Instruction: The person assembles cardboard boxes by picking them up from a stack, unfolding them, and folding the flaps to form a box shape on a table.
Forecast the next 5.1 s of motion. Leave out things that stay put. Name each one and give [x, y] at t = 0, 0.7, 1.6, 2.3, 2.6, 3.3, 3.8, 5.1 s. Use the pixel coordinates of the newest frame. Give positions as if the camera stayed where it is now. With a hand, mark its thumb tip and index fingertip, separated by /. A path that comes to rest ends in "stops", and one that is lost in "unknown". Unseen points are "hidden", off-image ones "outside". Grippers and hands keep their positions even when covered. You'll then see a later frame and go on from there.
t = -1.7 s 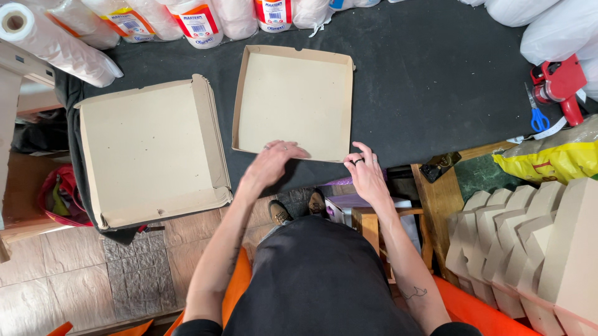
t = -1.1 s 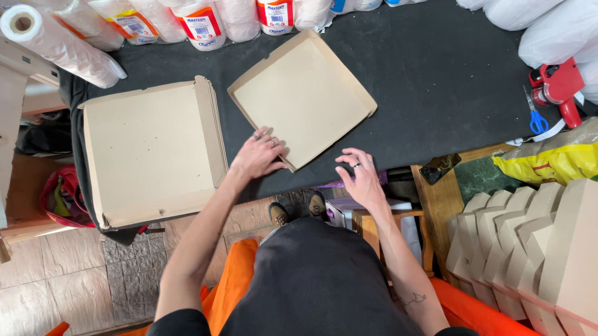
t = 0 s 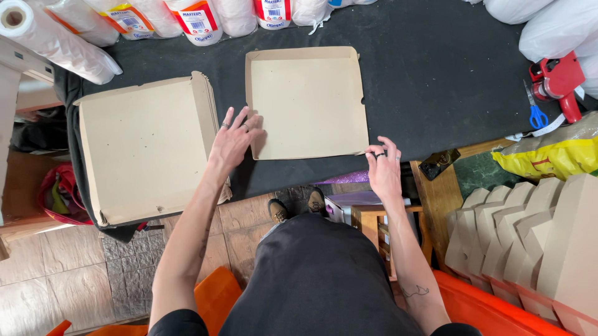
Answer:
shallow brown cardboard box: [306, 104] [298, 96] [300, 104] [156, 112] [133, 147] [129, 156] [137, 154] [135, 153]
left hand: [241, 150]/[260, 131] [322, 152]/[316, 153] [310, 171]/[314, 151] [183, 184]/[193, 194] [155, 193]/[158, 200] [150, 199]/[165, 209] [99, 209]/[110, 217] [183, 149]/[159, 141]
right hand: [370, 156]/[369, 153] [336, 161]/[336, 157] [356, 166]/[352, 166] [328, 165]/[333, 147] [315, 167]/[318, 147] [315, 168]/[318, 149] [249, 192]/[243, 186] [244, 209]/[229, 189]

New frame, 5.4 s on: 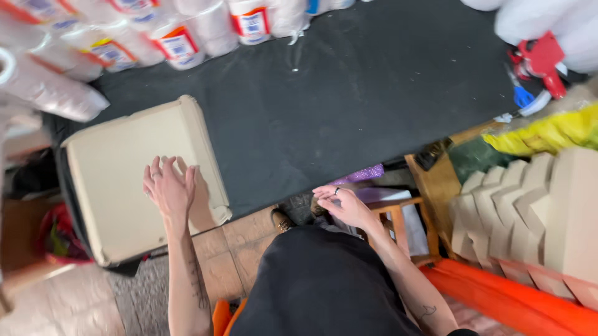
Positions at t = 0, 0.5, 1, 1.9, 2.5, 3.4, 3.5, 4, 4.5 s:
shallow brown cardboard box: [581, 215] [581, 215] [581, 215] [584, 218] outside [540, 81] [527, 55] outside outside
staggered stack of cardboard boxes: [531, 222] [531, 222] [531, 222] outside outside [541, 86] [524, 62] [495, 22] [503, 17]
left hand: [193, 168]/[175, 161] [406, 212]/[415, 206] [505, 202]/[499, 199] [538, 154]/[509, 163] [518, 163]/[501, 170] [388, 100]/[386, 103] [378, 90]/[376, 95] [380, 70]/[374, 78] [400, 65]/[388, 76]
right hand: [320, 202]/[315, 192] [472, 250]/[468, 245] [504, 297]/[502, 305] [532, 262]/[520, 266] [529, 284]/[519, 285] [506, 136]/[497, 137] [499, 125]/[491, 127] [530, 100]/[521, 103] [565, 22]/[553, 26]

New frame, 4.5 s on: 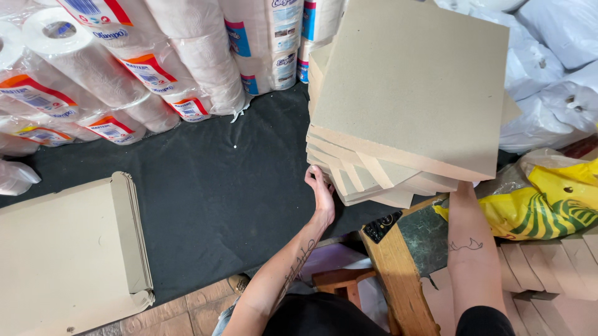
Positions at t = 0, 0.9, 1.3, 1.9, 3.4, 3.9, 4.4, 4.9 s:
shallow brown cardboard box: [413, 86] [406, 133] [213, 296] [141, 303] [181, 248] [189, 255] [173, 243] [170, 242]
staggered stack of cardboard boxes: [397, 129] [380, 160] stops
left hand: [312, 163]/[311, 165] [309, 156]/[310, 132] [168, 261]/[176, 226] [123, 286]/[123, 282] [244, 263]/[249, 254] [183, 292]/[180, 269] [241, 258]/[240, 255] [225, 259]/[229, 253]
right hand: [470, 124]/[463, 126] [492, 181]/[479, 181] [342, 281]/[352, 243] [276, 251]/[272, 243] [273, 263]/[274, 259] [275, 265]/[265, 264] [255, 271]/[255, 263] [269, 261]/[269, 257]

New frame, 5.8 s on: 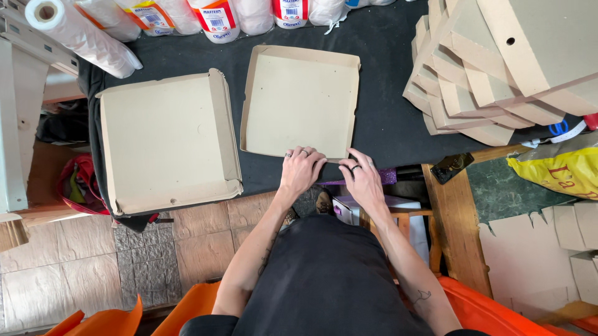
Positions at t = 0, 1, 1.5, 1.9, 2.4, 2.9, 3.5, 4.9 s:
shallow brown cardboard box: [301, 104] [310, 110] [306, 100] [304, 101] [309, 115] [297, 107] [154, 141] [162, 143]
left hand: [325, 159]/[322, 159] [252, 159]/[262, 143] [329, 161]/[321, 159] [331, 156]/[328, 157] [321, 187]/[327, 175] [270, 175]/[277, 150] [169, 182]/[168, 184] [182, 187]/[172, 193]
right hand: [340, 167]/[341, 162] [373, 159]/[373, 157] [338, 172]/[339, 167] [344, 162]/[344, 160] [366, 171]/[365, 172] [358, 163]/[364, 150] [328, 169]/[333, 154] [325, 170]/[329, 155]

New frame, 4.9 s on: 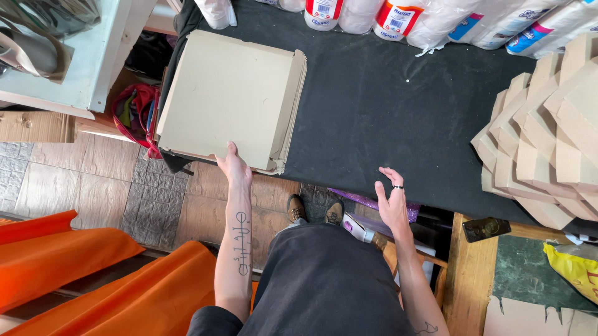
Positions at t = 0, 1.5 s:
left hand: [230, 148]/[218, 150] [236, 143]/[228, 158]

